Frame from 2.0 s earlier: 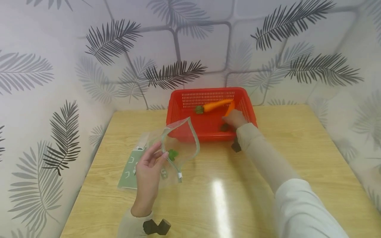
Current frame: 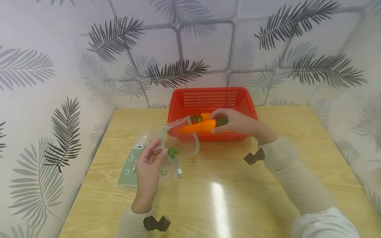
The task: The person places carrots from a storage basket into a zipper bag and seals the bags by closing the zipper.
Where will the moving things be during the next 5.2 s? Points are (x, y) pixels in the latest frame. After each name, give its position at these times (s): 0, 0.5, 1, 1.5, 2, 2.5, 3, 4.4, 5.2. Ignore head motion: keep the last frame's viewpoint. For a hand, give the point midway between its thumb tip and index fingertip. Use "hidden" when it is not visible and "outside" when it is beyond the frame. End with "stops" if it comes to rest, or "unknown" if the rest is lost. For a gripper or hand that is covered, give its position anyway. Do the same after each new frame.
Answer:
orange carrot with green leaves: (202, 126) (190, 133) (181, 136) (174, 154) stops
orange carrot with green leaves: (228, 131) (228, 131) (228, 131) (228, 131) (228, 131) (228, 131) (228, 131) (216, 131) (222, 116)
right hand: (209, 125) (195, 130) (186, 133) (186, 131) (203, 124) (224, 114) (229, 121) (224, 130) (227, 117)

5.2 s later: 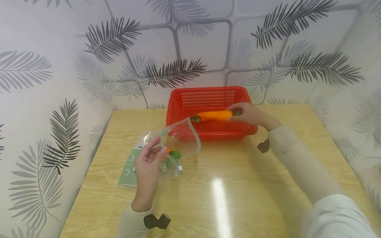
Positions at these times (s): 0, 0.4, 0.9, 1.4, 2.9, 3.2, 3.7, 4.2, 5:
orange carrot with green leaves: (220, 115) (222, 114) (206, 125) (190, 131) (172, 147) stops
right hand: (225, 116) (230, 114) (217, 124) (200, 128) (185, 134) (195, 127) (216, 113) (214, 112) (202, 117)

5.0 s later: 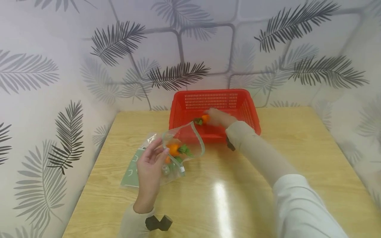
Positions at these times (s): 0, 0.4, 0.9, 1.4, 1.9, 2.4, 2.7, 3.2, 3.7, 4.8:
orange carrot with green leaves: (207, 119) (209, 119) (212, 121) (213, 122) (213, 107) (223, 105) (221, 114) (219, 113) (205, 127) (177, 140)
right hand: (205, 119) (205, 121) (204, 122) (206, 124) (211, 111) (223, 103) (224, 109) (225, 109) (212, 122) (184, 134)

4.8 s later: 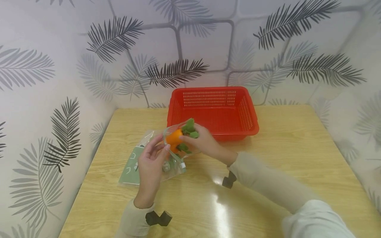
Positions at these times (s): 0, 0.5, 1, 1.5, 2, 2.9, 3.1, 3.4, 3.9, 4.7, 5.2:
clear zipper bag with green trim: (163, 153) (162, 153) (162, 153) (162, 153) (168, 154) (175, 151) (178, 149) (185, 146) (201, 137) (207, 131) (210, 130)
orange carrot with green leaves: (175, 138) (171, 156) (171, 156) (167, 157) hidden hidden hidden hidden hidden hidden hidden
left hand: (169, 139) (169, 139) (168, 139) (166, 140) (159, 138) (148, 133) (148, 145) (157, 155) (164, 144) (163, 112) (167, 114)
right hand: (182, 132) (183, 132) (195, 125) (194, 124) (195, 132) (205, 118) (208, 114) (216, 111) (235, 108) (256, 97) (256, 101)

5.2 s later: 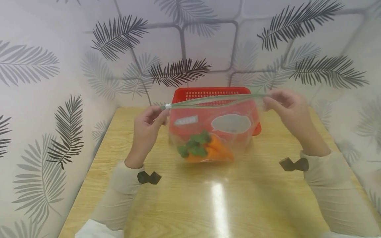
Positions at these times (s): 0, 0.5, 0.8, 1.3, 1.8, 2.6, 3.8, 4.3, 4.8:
left hand: (171, 113) (176, 111) (179, 112) (187, 116) (187, 117) (175, 113) (170, 112) (173, 112) (178, 113)
right hand: (259, 101) (257, 91) (222, 100) (188, 114) (189, 114) (219, 107) (254, 105) (242, 109) (253, 108)

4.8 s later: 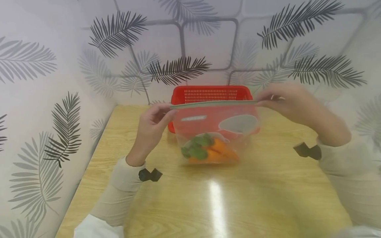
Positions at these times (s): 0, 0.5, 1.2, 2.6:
clear zipper bag with green trim: (214, 132) (202, 136) (151, 126) (125, 112)
left hand: (177, 112) (162, 110) (114, 89) (89, 104)
right hand: (253, 107) (242, 113) (191, 115) (147, 118)

